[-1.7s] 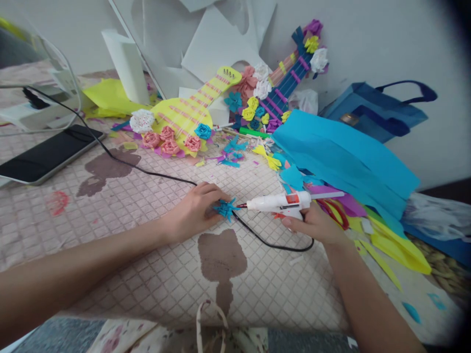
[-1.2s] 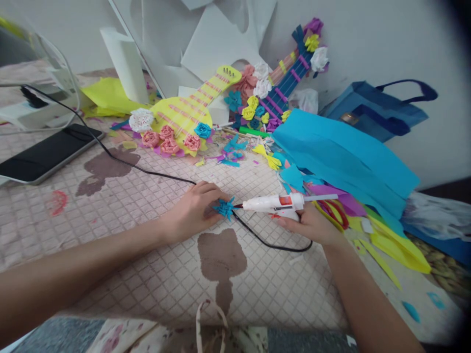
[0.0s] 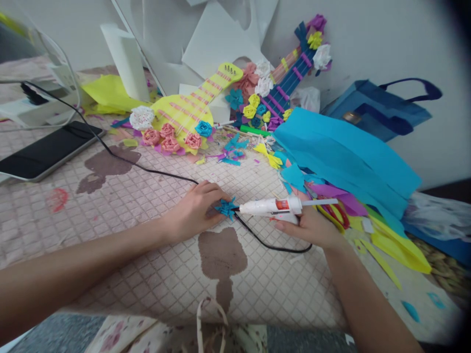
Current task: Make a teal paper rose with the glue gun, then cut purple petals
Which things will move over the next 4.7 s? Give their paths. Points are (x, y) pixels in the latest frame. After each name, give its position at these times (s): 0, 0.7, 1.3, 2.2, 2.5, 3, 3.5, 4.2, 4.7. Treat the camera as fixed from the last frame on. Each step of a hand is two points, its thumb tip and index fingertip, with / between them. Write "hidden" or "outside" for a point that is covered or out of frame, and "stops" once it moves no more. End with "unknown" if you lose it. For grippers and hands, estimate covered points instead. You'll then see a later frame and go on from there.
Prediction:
white hot glue gun: (275, 208) (274, 215) (277, 207) (278, 206) (277, 208) (291, 190) (285, 173) (285, 176) (251, 155)
teal paper flower in progress: (227, 208) (227, 207) (227, 207) (227, 207) (227, 207) (226, 208) (224, 216) (216, 227) (213, 230)
left hand: (223, 214)/(233, 203) (221, 211)/(230, 202) (223, 212)/(232, 202) (222, 213)/(232, 203) (222, 213)/(231, 204) (221, 213)/(230, 203) (217, 220)/(228, 211) (212, 230)/(224, 226) (209, 234)/(221, 230)
right hand: (273, 223)/(271, 219) (275, 232)/(273, 226) (274, 223)/(273, 217) (274, 222)/(271, 214) (274, 225)/(270, 219) (285, 205)/(284, 202) (279, 184)/(279, 174) (286, 188)/(285, 191) (254, 171)/(254, 173)

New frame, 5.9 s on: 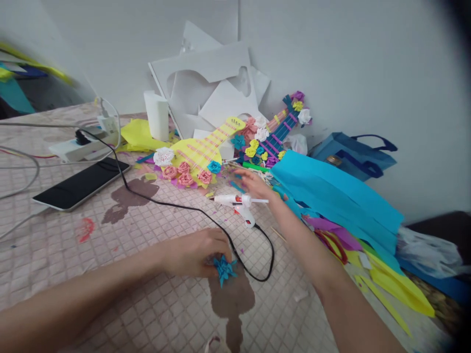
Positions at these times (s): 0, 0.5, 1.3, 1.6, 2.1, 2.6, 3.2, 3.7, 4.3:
white hot glue gun: (238, 204) (238, 203) (250, 188) stops
wooden skewer: hidden hidden (313, 260) (313, 260) (313, 260) (313, 260) (289, 225) (283, 232) (297, 235)
left hand: (220, 275)/(232, 272) (219, 273)/(232, 270) (220, 268)/(232, 264) (222, 268)/(232, 264) (219, 266)/(232, 260) (218, 266)/(230, 262) (221, 267)/(234, 262) (219, 268)/(236, 255) (219, 270)/(231, 251)
right hand: (240, 178)/(233, 174) (245, 223)/(242, 215) (284, 240)/(285, 238) (299, 240)/(300, 243) (299, 271)/(297, 269) (307, 294)/(311, 301) (283, 212)/(288, 219) (268, 234)/(270, 230) (293, 232)/(292, 230)

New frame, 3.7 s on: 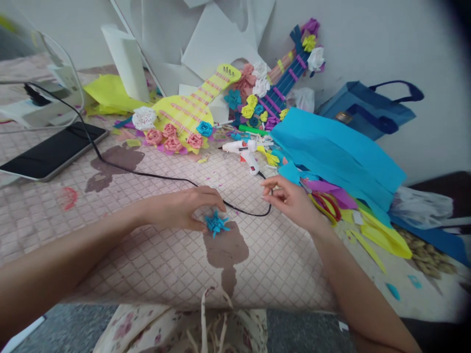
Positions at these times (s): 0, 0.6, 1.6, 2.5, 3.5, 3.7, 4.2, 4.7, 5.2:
wooden skewer: (278, 191) (294, 197) (248, 223) (246, 232) (253, 244) stops
left hand: (212, 228)/(229, 215) (212, 230)/(224, 213) (212, 231)/(227, 213) (208, 233)/(225, 218) (209, 234)/(212, 237) (210, 233)/(212, 234) (212, 235)/(217, 235) (212, 234)/(214, 234) (211, 234)/(214, 232)
right hand: (263, 196)/(265, 192) (289, 195)/(289, 193) (240, 228)/(240, 228) (234, 232)/(232, 235) (232, 240)/(228, 241) stops

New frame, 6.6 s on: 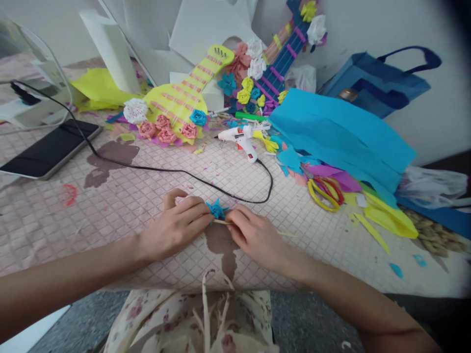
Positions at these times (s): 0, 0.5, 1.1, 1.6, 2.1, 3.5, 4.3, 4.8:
teal paper flower in progress: (216, 210) (218, 210) (232, 210) (232, 206) (228, 204) (231, 204) stops
wooden skewer: (251, 227) (253, 223) (261, 215) (269, 203) (259, 213) (263, 206) stops
left hand: (208, 222)/(213, 220) (210, 217)/(214, 220) (221, 210)/(224, 214) (222, 203)/(222, 208) (218, 206)/(220, 211) (221, 208)/(222, 212) (223, 210)/(228, 211) (226, 211)/(229, 213)
right hand: (231, 226)/(227, 228) (226, 227)/(225, 223) (233, 220)/(233, 213) (251, 205)/(251, 206) (239, 212)/(239, 217) (241, 206)/(242, 210) stops

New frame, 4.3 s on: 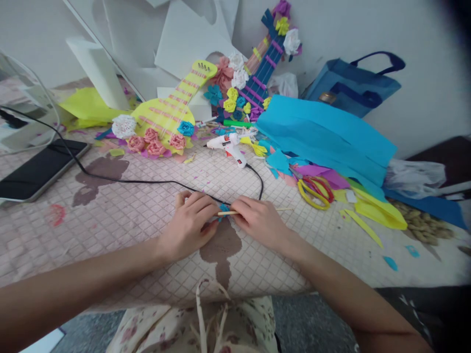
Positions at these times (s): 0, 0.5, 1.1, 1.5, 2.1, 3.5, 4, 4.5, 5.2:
wooden skewer: (254, 211) (254, 212) (257, 222) (257, 225) (257, 223) (259, 224) (260, 226) stops
right hand: (232, 212)/(233, 215) (234, 212)/(233, 216) (231, 220)/(231, 222) (231, 221)/(229, 224) (227, 223)/(230, 226) (228, 224)/(230, 226) (227, 223)/(229, 224) (228, 224)/(229, 229) (228, 226)/(231, 230)

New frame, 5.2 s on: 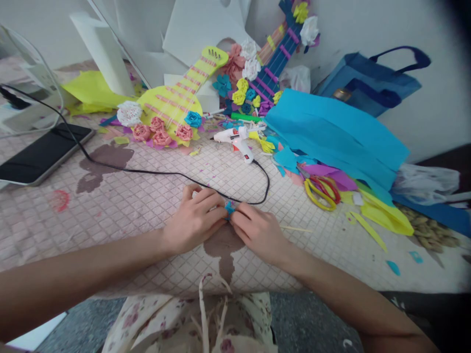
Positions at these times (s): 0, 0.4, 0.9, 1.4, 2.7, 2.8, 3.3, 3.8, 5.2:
white hot glue gun: (236, 138) (236, 138) (236, 138) (236, 138) (236, 138) (237, 138) (270, 145) (279, 209) (265, 211)
wooden skewer: (266, 226) (266, 226) (265, 227) (265, 227) hidden hidden hidden (291, 184) (291, 184)
right hand: (233, 221)/(235, 225) (233, 221)/(235, 226) (233, 220)/(236, 223) (232, 222)/(236, 227) (258, 164)/(259, 155) (242, 159)/(245, 151) (262, 165)/(265, 171) (278, 226)/(283, 224) (268, 226)/(277, 222)

